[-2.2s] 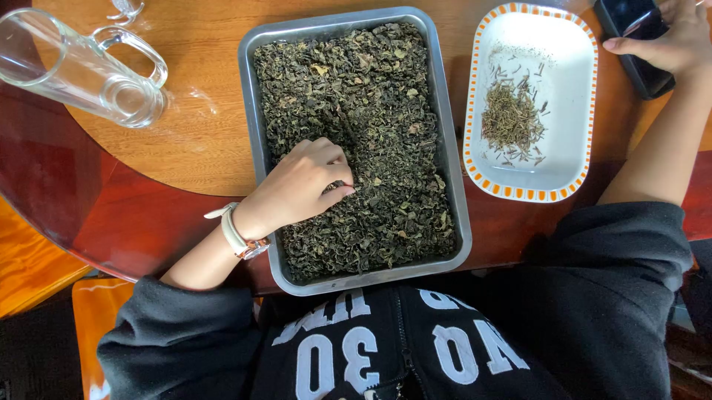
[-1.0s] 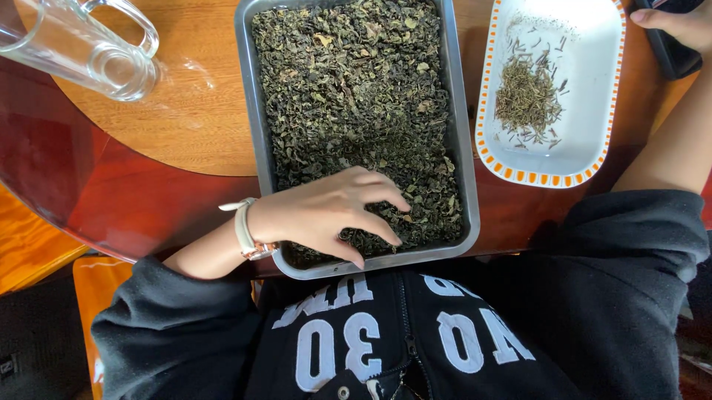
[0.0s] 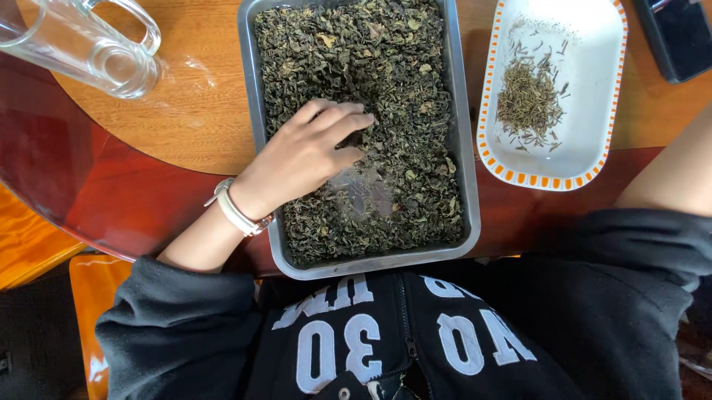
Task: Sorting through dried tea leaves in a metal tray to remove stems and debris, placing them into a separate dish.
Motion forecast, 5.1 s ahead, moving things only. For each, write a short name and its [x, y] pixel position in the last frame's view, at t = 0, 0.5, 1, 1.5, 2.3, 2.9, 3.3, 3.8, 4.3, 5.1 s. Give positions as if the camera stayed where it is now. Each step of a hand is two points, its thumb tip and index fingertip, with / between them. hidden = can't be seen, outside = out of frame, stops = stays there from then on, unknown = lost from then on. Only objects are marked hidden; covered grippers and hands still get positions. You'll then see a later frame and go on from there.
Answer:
left hand: [351, 165]/[349, 162] [347, 160]/[348, 159] [365, 183]/[374, 177] [346, 171]/[364, 160] [359, 188]/[372, 180] [362, 183]/[369, 164] [367, 168]/[363, 155] [364, 151]/[356, 148] [362, 139]/[352, 140] [358, 179]/[361, 179]
right hand: [640, 112]/[653, 107] [449, 233]/[447, 232] [440, 178]/[433, 166] [403, 208]/[397, 203] [423, 162]/[421, 169] [422, 143]/[422, 150] [416, 143]/[425, 150] [416, 143]/[427, 151] [429, 124]/[429, 139] [467, 155]/[460, 122]

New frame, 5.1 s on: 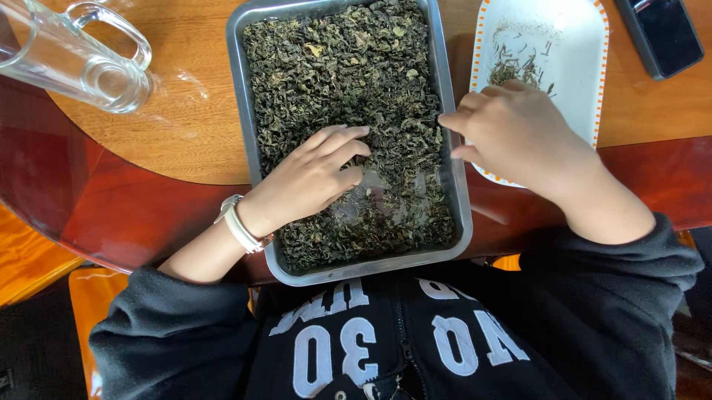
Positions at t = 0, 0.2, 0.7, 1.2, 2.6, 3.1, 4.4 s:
left hand: [349, 185]/[352, 185] [354, 185]/[348, 185] [366, 194]/[370, 193] [368, 204]/[369, 193] [334, 134]/[310, 94] [347, 177]/[351, 117] [354, 214]/[359, 214]
right hand: [456, 158]/[448, 126] [446, 164]/[440, 129] [385, 193]/[390, 191] [374, 200]/[375, 207] [421, 108]/[417, 71] [397, 172]/[367, 114] [389, 203]/[374, 197]

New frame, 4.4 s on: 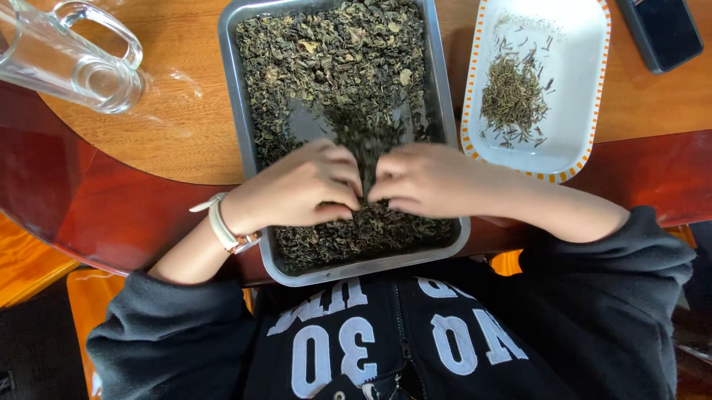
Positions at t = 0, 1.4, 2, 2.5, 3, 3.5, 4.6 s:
left hand: [351, 215]/[356, 214] [328, 172]/[341, 170] stops
right hand: [387, 202]/[372, 196] [422, 148]/[423, 148] [423, 153]/[423, 146] [434, 133]/[430, 138] [417, 140]/[419, 145] [419, 143]/[416, 141] [407, 156]/[406, 150]

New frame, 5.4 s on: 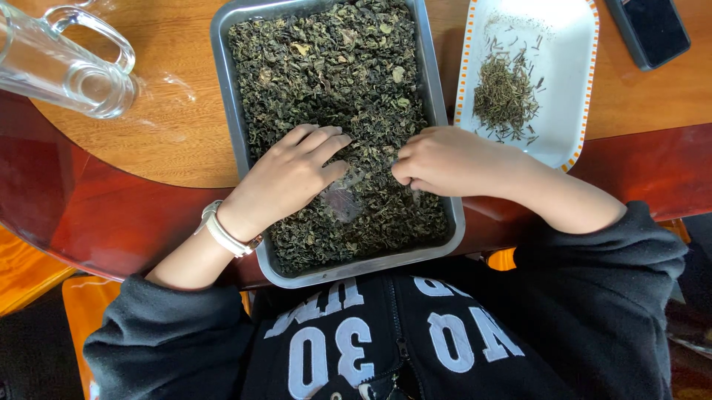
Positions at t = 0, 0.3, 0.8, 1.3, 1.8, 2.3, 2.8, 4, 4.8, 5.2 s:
left hand: [327, 171]/[336, 172] [325, 171]/[338, 171] [326, 173]/[336, 172] [325, 172]/[339, 171] [328, 173]/[338, 171] [328, 173]/[337, 171] [331, 174]/[337, 171] [343, 194]/[356, 188] [340, 199]/[348, 193] [339, 196]/[340, 192]
right hand: [414, 189]/[413, 185] [414, 169]/[411, 172] [413, 178]/[408, 180] [409, 170]/[412, 170] [412, 160]/[407, 162] [414, 192]/[419, 192] [401, 174]/[406, 172] [403, 168]/[394, 168] [444, 122]/[442, 139] [505, 94]/[497, 91]

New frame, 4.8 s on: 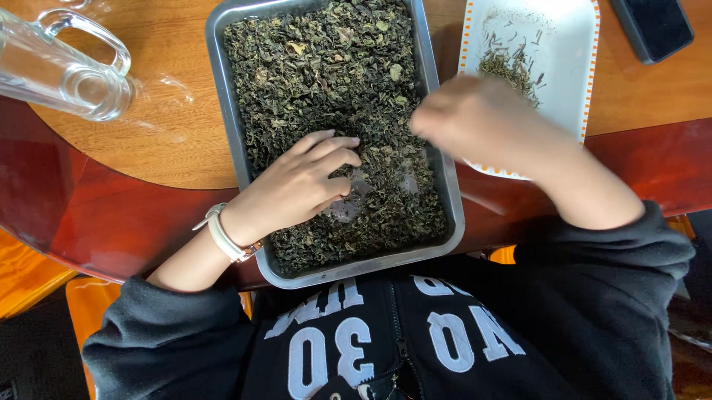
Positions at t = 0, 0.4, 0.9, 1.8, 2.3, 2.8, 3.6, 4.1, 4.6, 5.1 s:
small tea leaf with stem: hidden hidden [350, 175] [362, 200] hidden hidden hidden hidden hidden hidden
left hand: [340, 198]/[347, 192] [338, 195]/[339, 191] [343, 199]/[341, 199] [360, 210]/[358, 207] [350, 191]/[352, 190] [340, 176]/[335, 169] [321, 147]/[316, 157] [335, 153]/[319, 163] [349, 197]/[367, 181] [318, 147]/[339, 129]
right hand: [443, 119]/[441, 137] [505, 89]/[497, 86] [477, 106]/[475, 104] [356, 214]/[364, 214] [447, 105]/[450, 129] [509, 101]/[499, 118] [391, 226]/[373, 225] [390, 147]/[374, 127] [397, 184]/[381, 178] [398, 143]/[377, 122]

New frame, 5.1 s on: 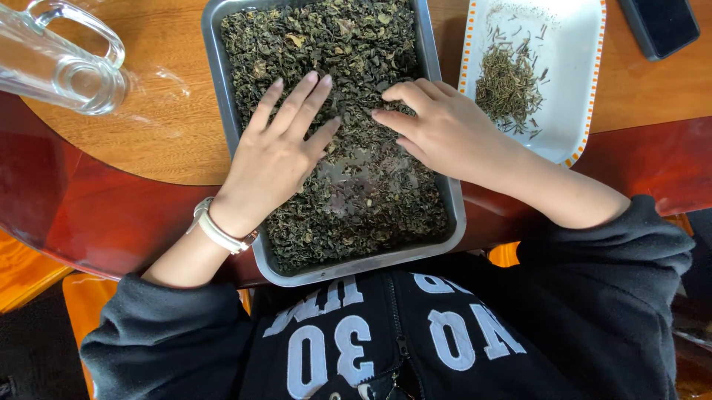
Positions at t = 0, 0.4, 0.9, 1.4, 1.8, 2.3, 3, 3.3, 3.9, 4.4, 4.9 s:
pinch of thin tea stems: hidden hidden [366, 159] [364, 160] [366, 158] [369, 160] [366, 164] [380, 147] hidden hidden hidden
left hand: [319, 143]/[340, 124] [329, 168]/[357, 157] [325, 171]/[352, 157] [326, 171]/[352, 157] [327, 171]/[351, 157] [330, 170]/[349, 156] [331, 169]/[350, 155] [326, 174]/[352, 157] stops
right hand: [400, 139]/[379, 118] [399, 145]/[383, 141] [389, 154]/[379, 149] [383, 157]/[373, 161] [386, 155]/[379, 157] [384, 153]/[386, 156] [374, 158]/[380, 162] [398, 137]/[398, 141] [549, 60]/[538, 64] [468, 100]/[477, 86] [390, 228]/[369, 198]

